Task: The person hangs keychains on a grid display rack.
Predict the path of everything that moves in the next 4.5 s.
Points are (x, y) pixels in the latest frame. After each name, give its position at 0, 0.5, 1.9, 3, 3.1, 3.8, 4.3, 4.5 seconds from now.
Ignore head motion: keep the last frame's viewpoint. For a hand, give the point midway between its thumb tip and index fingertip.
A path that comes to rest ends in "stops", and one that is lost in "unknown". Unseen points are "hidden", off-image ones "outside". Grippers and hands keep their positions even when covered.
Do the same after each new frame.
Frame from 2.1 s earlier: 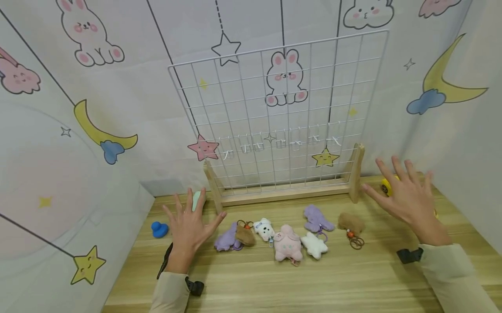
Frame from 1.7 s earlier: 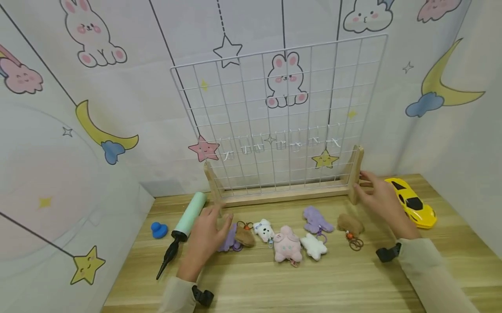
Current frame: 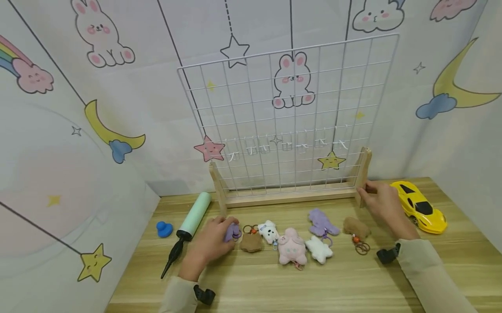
purple plush bunny keychain: (232, 232) (223, 234) (222, 241) (238, 184) (238, 183) (235, 175) stops
left hand: (232, 230) (221, 224) (226, 221) (226, 170) (227, 169) (227, 161) (230, 177) (241, 200)

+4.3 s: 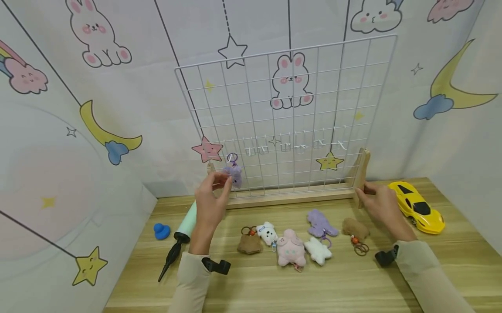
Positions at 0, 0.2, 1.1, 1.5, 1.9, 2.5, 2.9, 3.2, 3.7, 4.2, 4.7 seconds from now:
brown plush keychain: (249, 243) (249, 243) (249, 243) (249, 243) (248, 248) (243, 249) (240, 240) (240, 226) (251, 208) (250, 187) (256, 174)
left hand: (228, 178) (239, 201) (242, 229) (246, 225) (251, 232) (243, 232) (241, 221) (238, 208) (246, 194) (241, 170) (242, 162)

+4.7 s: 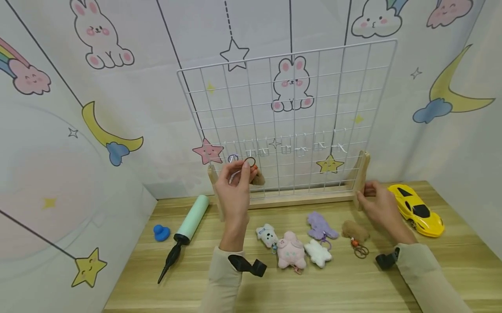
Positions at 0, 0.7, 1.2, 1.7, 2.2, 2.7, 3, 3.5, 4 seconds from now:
white plush dog keychain: (267, 236) (267, 236) (267, 236) (267, 236) (267, 236) (267, 236) (262, 235) (248, 235) (249, 230)
left hand: (243, 163) (247, 159) (245, 161) (241, 168) (252, 196) (271, 229) (265, 232) (249, 237) (247, 231)

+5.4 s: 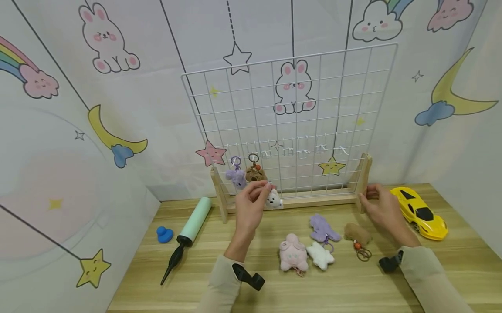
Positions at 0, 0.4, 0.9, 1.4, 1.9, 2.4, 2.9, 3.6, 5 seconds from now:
white plush dog keychain: (274, 198) (280, 180) (278, 174) (277, 174) (268, 167) stops
pink plush keychain: (293, 254) (293, 254) (293, 254) (293, 254) (293, 254) (293, 255) (272, 236) (268, 240) (289, 201)
left hand: (266, 184) (266, 167) (263, 161) (268, 171) (281, 199) (297, 251) (273, 227) (265, 240) (280, 185)

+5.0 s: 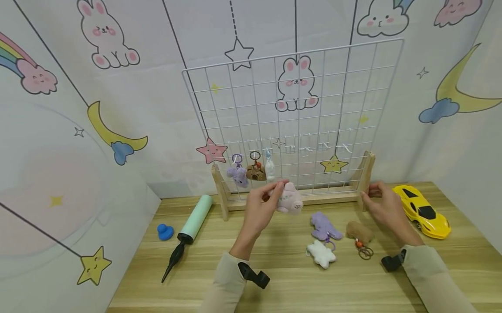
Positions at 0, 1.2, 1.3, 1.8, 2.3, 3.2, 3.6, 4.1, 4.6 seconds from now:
pink plush keychain: (290, 199) (304, 172) (304, 172) (304, 174) (293, 165) stops
left hand: (282, 183) (292, 154) (292, 155) (292, 161) (300, 198) (309, 247) (308, 245) (303, 244) (299, 241)

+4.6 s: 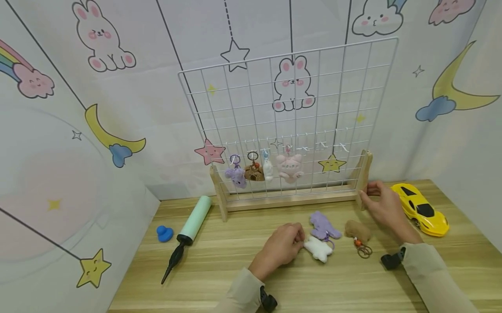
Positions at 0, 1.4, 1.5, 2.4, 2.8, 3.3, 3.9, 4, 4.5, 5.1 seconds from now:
white plush dog keychain: (318, 249) (297, 228) (302, 228) (309, 200) (320, 185) (316, 176) (319, 176) (319, 177) (307, 167) (307, 167)
left hand: (298, 240) (294, 217) (294, 214) (307, 182) (312, 167) (308, 156) (308, 158) (310, 161) (319, 191) (318, 226)

